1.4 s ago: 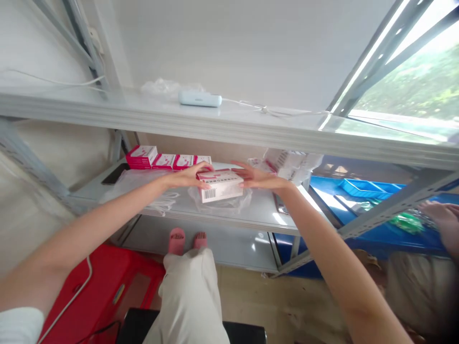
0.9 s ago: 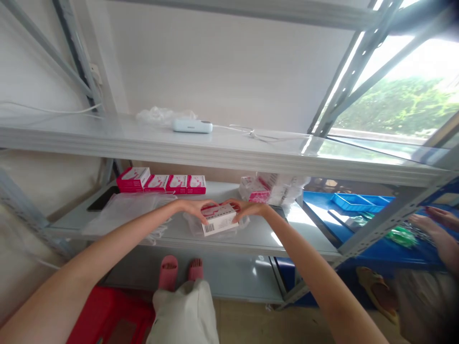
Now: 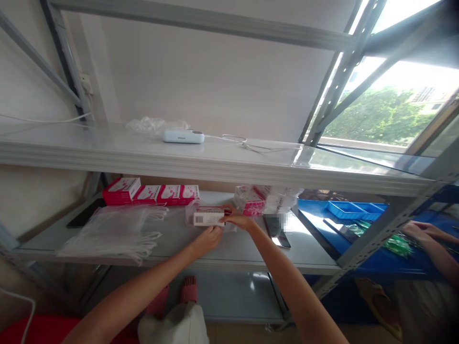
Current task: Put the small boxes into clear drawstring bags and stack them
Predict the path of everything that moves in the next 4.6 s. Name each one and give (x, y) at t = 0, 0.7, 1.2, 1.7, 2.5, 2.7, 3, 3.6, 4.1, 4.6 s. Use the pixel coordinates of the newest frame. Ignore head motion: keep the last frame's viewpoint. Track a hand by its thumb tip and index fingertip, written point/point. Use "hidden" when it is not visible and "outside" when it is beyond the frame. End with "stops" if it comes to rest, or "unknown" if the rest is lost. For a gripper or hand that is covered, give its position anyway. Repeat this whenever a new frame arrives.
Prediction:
pink and white small boxes: (209, 217) (209, 217) (214, 221) (219, 232) (210, 229) (211, 230) (210, 228) (215, 239) stops
clear drawstring bag: (208, 220) (213, 220) (219, 224) (223, 244) (211, 239) (211, 238) (211, 235) (214, 233) (213, 233) (213, 238)
left hand: (216, 236)/(223, 234) (222, 238)/(229, 236) (188, 213)/(192, 218) (200, 255)/(201, 238) (205, 260)/(205, 261) (204, 260)/(206, 252) (206, 256)/(206, 259) (182, 209)/(187, 215) (190, 209)/(188, 193) (221, 209)/(222, 212)
right hand: (221, 221)/(220, 210) (220, 228)/(218, 210) (236, 226)/(233, 216) (222, 226)/(218, 229) (216, 244)/(208, 215) (215, 242)/(210, 215) (216, 239)/(209, 213) (243, 212)/(238, 216) (234, 212)/(239, 195) (223, 209)/(217, 203)

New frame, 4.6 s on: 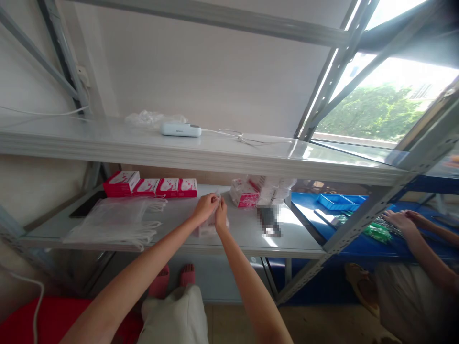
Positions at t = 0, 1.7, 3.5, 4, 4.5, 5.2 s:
pink and white small boxes: (208, 226) (216, 220) (207, 227) (202, 229) stops
clear drawstring bag: (209, 220) (212, 222) (204, 227) (200, 228) stops
left hand: (217, 199)/(218, 202) (208, 209)/(212, 212) (198, 251)/(198, 249) unknown
right hand: (220, 199)/(215, 194) (220, 211)/(213, 214) (219, 233)/(221, 226) (210, 259)/(210, 250) unknown

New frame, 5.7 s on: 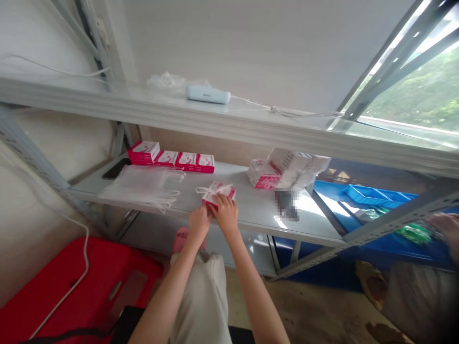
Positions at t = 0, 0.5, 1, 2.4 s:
left hand: (210, 211)/(205, 209) (213, 211)/(215, 216) (197, 217)/(208, 227) (217, 212)/(222, 220)
right hand: (212, 204)/(213, 195) (216, 203)/(223, 191) (221, 247)/(219, 241) (244, 225)/(228, 227)

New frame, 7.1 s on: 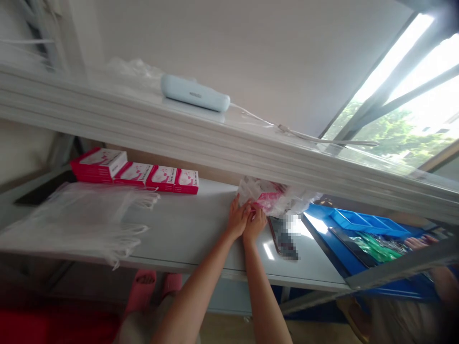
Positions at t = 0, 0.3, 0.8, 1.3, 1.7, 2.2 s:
clear drawstring bag: (75, 218) (75, 218) (75, 218) (79, 222) (78, 210) (173, 244)
left hand: (248, 209)/(251, 201) (223, 235)/(231, 222) (85, 250)/(98, 241) (80, 226)/(91, 224) (47, 197)/(83, 189) (157, 255)/(152, 276)
right hand: (254, 212)/(250, 206) (229, 231)/(227, 219) (222, 238)/(223, 225) (222, 237)/(223, 226) (228, 241)/(222, 226) (214, 244)/(196, 220)

